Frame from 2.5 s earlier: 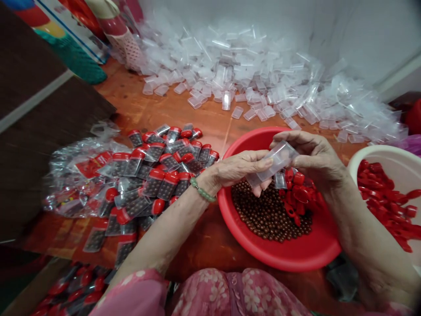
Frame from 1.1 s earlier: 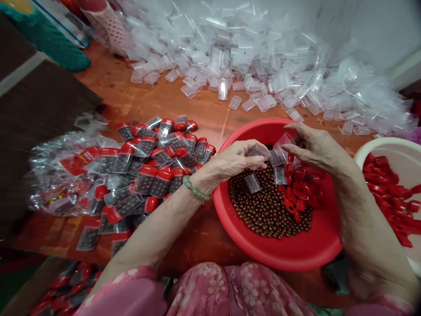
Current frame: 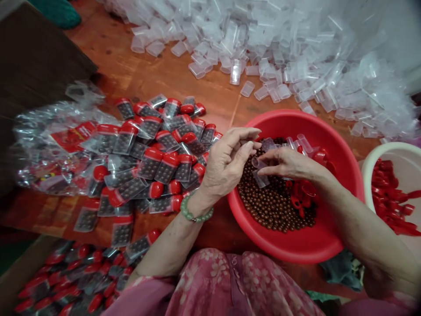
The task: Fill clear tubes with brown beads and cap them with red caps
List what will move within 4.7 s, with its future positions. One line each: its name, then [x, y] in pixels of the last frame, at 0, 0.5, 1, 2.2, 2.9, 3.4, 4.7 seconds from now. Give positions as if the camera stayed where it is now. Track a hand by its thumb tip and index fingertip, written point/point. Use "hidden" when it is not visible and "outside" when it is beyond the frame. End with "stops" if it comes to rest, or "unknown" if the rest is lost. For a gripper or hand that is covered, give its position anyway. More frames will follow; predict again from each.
clear plastic tube: [261, 164] [271, 146] [251, 169] [272, 156] [270, 151] [266, 152] [256, 134]
left hand: [255, 143]/[262, 134] [251, 142]/[259, 135] [244, 135]/[258, 133] [282, 175]/[290, 137] [280, 158]/[287, 149] [279, 159]/[280, 155] [268, 139]/[268, 137]
right hand: [258, 170]/[261, 169] [275, 148]/[270, 148] [243, 179]/[239, 170] [275, 174]/[266, 166] [273, 166]/[264, 141] [269, 167]/[259, 138] [279, 169]/[279, 163]

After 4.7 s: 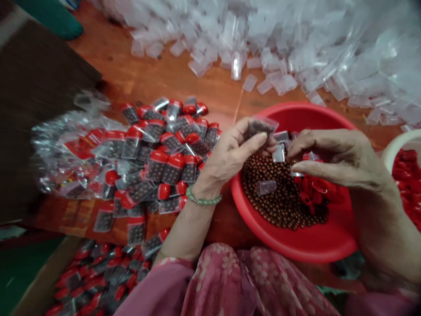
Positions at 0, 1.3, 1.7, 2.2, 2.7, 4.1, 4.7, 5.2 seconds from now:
clear plastic tube: [261, 132] [266, 136] [267, 146] [293, 187] [304, 197] [294, 187] [292, 182] [293, 187]
red cap: hidden hidden [304, 189] [321, 197] [309, 203] [311, 177] [304, 170] [303, 175]
left hand: [274, 137]/[273, 134] [278, 144]/[273, 135] [284, 155]/[280, 146] [309, 202]/[307, 187] [320, 213]/[312, 194] [326, 201]/[306, 189] [318, 193]/[312, 187] [315, 193]/[310, 191]
right hand: [287, 168]/[287, 162] [309, 201]/[315, 204] [308, 200]/[309, 198] [318, 206]/[311, 197] [308, 208]/[297, 194] [314, 184]/[318, 178] [282, 192]/[309, 156] [282, 193]/[305, 163]

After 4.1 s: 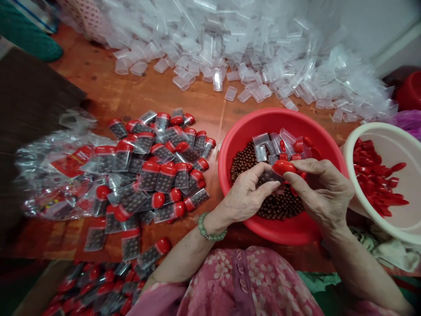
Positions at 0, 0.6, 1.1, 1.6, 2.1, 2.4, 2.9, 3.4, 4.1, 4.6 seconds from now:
clear plastic tube: [272, 177] [271, 173] [273, 177] [270, 176] [221, 162] [133, 154] [148, 141] stops
red cap: [284, 168] [279, 163] [280, 167] [275, 167] [221, 148] [137, 142] [150, 131] stops
clear plastic tube: [256, 185] [256, 185] [256, 185] [256, 185] [256, 185] [256, 185] [266, 172] [248, 187] [268, 176] [269, 172]
left hand: [293, 183]/[282, 178] [286, 178]/[286, 176] [284, 177]/[284, 179] [284, 178]/[280, 181] [228, 158]/[227, 154] [152, 148]/[141, 134] [243, 159]/[253, 149] [241, 160]/[253, 149] [265, 187]/[274, 160] [265, 178]/[270, 168]
right hand: [286, 173]/[289, 167] [265, 184]/[278, 150] [264, 184]/[275, 155] [263, 188]/[268, 153] [263, 179]/[266, 138] [266, 186]/[259, 179] [268, 180]/[267, 182] [250, 199]/[242, 193] [262, 189]/[251, 183] [294, 166]/[287, 161]

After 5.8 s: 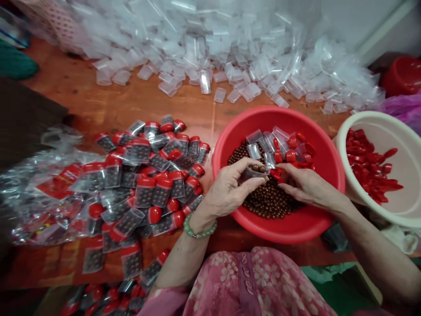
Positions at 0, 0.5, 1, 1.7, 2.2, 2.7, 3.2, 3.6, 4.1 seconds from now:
clear plastic tube: [255, 171] [246, 174] [233, 164] [250, 172] [250, 168] [244, 165] [239, 165] [236, 167] [227, 171]
red cap: [277, 174] [268, 173] [260, 162] [278, 150] [275, 153] [272, 159] [258, 155] [255, 158] [251, 157]
left hand: [267, 178]/[266, 171] [272, 184]/[263, 168] [259, 164]/[250, 159] [258, 175]/[266, 161] [262, 175]/[273, 161] [259, 173]/[270, 160] [259, 172]/[267, 160] [260, 173]/[271, 164] [258, 170]/[265, 167]
right hand: [281, 183]/[275, 173] [268, 167]/[271, 144] [253, 178]/[260, 154] [278, 153]/[279, 144] [275, 157]/[276, 146] [275, 165]/[271, 153] [262, 159]/[258, 147] [258, 160]/[255, 151] [240, 190]/[247, 150]

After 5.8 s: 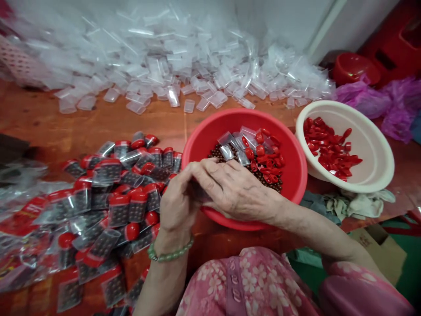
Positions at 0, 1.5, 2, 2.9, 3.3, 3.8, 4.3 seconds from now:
clear plastic tube: [199, 189] [105, 185] stops
clear plastic tube: hidden [219, 178] [219, 178] [223, 194] [222, 175] [215, 172] [219, 177]
left hand: [193, 166]/[205, 165] [187, 169]/[192, 153] [189, 169]/[193, 153] [193, 169]/[202, 156] [223, 189]/[213, 154] [224, 176]/[225, 164] [229, 178]/[227, 174]
right hand: [204, 195]/[189, 170] [221, 183]/[220, 187] [215, 188]/[212, 188] [225, 198]/[219, 200] [220, 183]/[214, 184] [225, 174]/[217, 160] [223, 182]/[216, 175]

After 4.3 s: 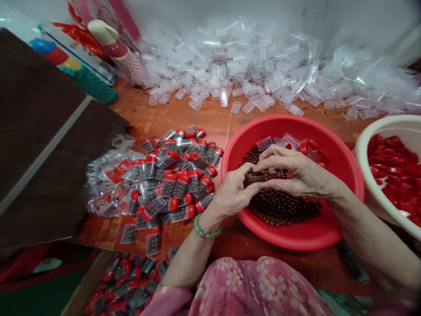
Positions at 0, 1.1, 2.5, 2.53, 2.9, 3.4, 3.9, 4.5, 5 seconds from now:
red cap: hidden [303, 185] [275, 180] [274, 182] [267, 182] [270, 161] [262, 169] [262, 171] [256, 168]
left hand: [264, 182]/[263, 178] [268, 188]/[273, 180] [275, 192]/[268, 189] [274, 192]/[267, 188] [268, 189]/[262, 185] [268, 186]/[271, 181] [266, 185]/[261, 189] [266, 185]/[268, 185] [271, 181]/[267, 185]
right hand: [260, 185]/[254, 176] [307, 190]/[308, 190] [280, 163]/[279, 157] [279, 166]/[275, 159] [272, 193]/[257, 166] [265, 163]/[266, 156] [262, 174]/[256, 164] [254, 195]/[249, 157] [251, 189]/[249, 157]

